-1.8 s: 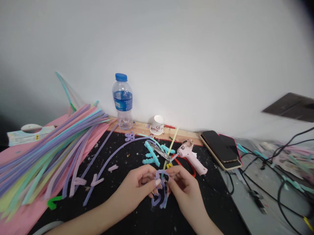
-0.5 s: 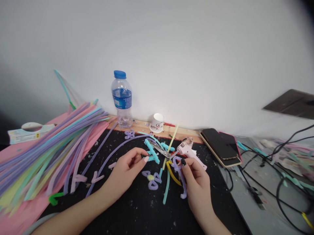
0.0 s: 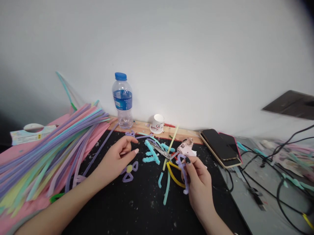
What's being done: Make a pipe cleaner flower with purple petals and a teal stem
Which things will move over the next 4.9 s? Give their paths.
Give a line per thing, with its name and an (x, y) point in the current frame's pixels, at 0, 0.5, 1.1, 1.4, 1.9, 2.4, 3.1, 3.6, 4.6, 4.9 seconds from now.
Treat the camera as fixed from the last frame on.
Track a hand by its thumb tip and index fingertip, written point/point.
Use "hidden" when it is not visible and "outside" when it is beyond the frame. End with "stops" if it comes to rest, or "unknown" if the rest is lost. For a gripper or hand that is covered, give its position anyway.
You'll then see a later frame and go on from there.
looped purple pipe cleaner: (183, 170) (156, 196) (152, 197) (155, 195) (159, 185) (155, 179) (160, 196) (158, 182) (163, 177) (163, 176)
purple flower with yellow center: (130, 169) (141, 182) stops
left hand: (137, 149)/(138, 145) (144, 157)/(147, 151) (140, 155)/(141, 150) (130, 148)/(131, 142) (155, 181)/(160, 181) (158, 181)/(158, 182) (160, 188)/(162, 191) (160, 175)/(157, 180) (158, 176)/(154, 184) (158, 175)/(155, 182)
right hand: (186, 160)/(183, 167) (159, 182)/(161, 192) (154, 190)/(157, 198) (155, 184)/(158, 193) (161, 176)/(162, 183) (160, 178)/(162, 179) (169, 177)/(167, 180) (158, 189)/(160, 174) (159, 185)/(163, 177) (161, 181)/(164, 179)

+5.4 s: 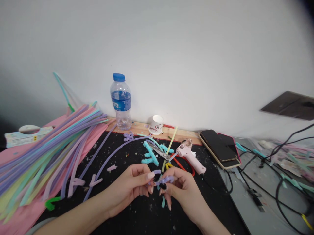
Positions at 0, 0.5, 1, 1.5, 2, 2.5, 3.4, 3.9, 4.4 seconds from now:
looped purple pipe cleaner: (162, 180) (162, 179) (160, 181) (160, 183) (160, 187) (159, 189) (172, 171) (164, 178) (162, 180)
left hand: (155, 174)/(151, 182) (156, 174)/(156, 174) (159, 184)/(157, 188) (159, 188)/(154, 191) (155, 199)/(158, 193) (154, 199)/(156, 199) (140, 155)/(142, 163) (160, 182)/(157, 194) (158, 179)/(155, 190)
right hand: (160, 184)/(163, 182) (161, 180)/(163, 182) (163, 181)/(162, 180) (161, 182)/(161, 184) (161, 183)/(164, 188) (158, 189)/(161, 196) (172, 171)/(172, 181) (164, 179)/(165, 189) (163, 180)/(164, 190)

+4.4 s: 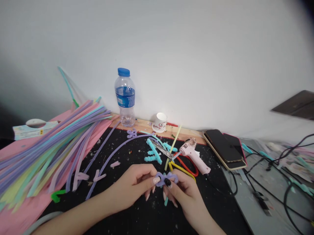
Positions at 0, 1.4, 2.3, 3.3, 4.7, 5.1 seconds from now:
left hand: (162, 177)/(159, 188) (162, 185)/(155, 186) (159, 178)/(164, 171) (155, 185)/(165, 179) (158, 172)/(153, 186) (158, 174)/(153, 188)

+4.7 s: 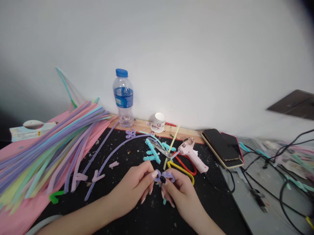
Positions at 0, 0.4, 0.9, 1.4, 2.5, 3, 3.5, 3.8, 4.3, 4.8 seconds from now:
left hand: (157, 171)/(151, 185) (157, 173)/(152, 187) (157, 173)/(151, 188) (158, 172)/(152, 188) (156, 182)/(157, 184) (155, 182)/(154, 185) (154, 183)/(151, 191) (154, 183)/(150, 192) (157, 176)/(156, 186) (160, 173)/(156, 187)
right hand: (162, 177)/(164, 187) (163, 175)/(161, 187) (162, 177)/(160, 190) (162, 178)/(161, 193) (164, 176)/(163, 188) (162, 182)/(163, 193) (162, 181)/(163, 192) (162, 182)/(163, 193) (166, 179)/(164, 188) (167, 184)/(158, 171)

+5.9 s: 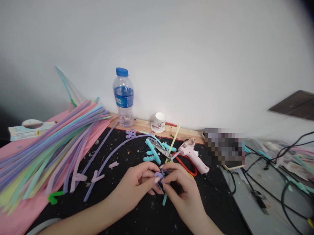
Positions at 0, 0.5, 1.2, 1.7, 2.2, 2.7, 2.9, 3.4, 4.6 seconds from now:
looped purple pipe cleaner: (159, 177) (157, 166) (152, 163) (151, 165) (150, 166) (152, 165) (152, 163) (151, 160) (164, 187)
pink hot glue gun: (190, 152) (190, 151) (197, 155) (188, 170) (187, 170) (185, 170) (185, 169) (200, 149) (192, 151)
left hand: (161, 177)/(162, 175) (155, 167)/(156, 164) (151, 166)/(153, 161) (149, 169)/(153, 161) (149, 170)/(153, 162) (148, 171)/(152, 161) (148, 168)/(152, 159) (147, 167)/(147, 161) (160, 195)/(163, 184)
right hand: (165, 182)/(163, 185) (192, 158)/(200, 146) (191, 166)/(191, 169) (185, 180)/(182, 175) (185, 180)/(184, 177) (183, 181)/(188, 184) (185, 179)/(190, 185) (195, 156)/(195, 155) (168, 178)/(175, 188)

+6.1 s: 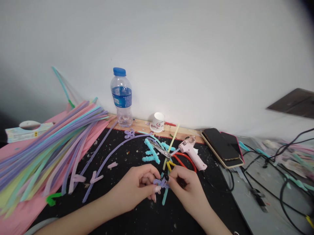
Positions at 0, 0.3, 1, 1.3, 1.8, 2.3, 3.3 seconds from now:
looped purple pipe cleaner: (162, 183) (161, 182) (161, 182) (161, 182) (161, 182) (161, 183) (158, 169)
left hand: (162, 188)/(160, 182) (161, 186)/(159, 182) (159, 185)/(160, 184) (159, 184)/(160, 184) (160, 183)/(160, 185) (160, 184)/(159, 186) (156, 171)/(155, 173)
right hand: (169, 177)/(173, 187) (168, 176)/(165, 179) (167, 176)/(163, 179) (167, 177)/(163, 180) (168, 177)/(163, 180) (167, 178)/(163, 181) (183, 172)/(179, 159)

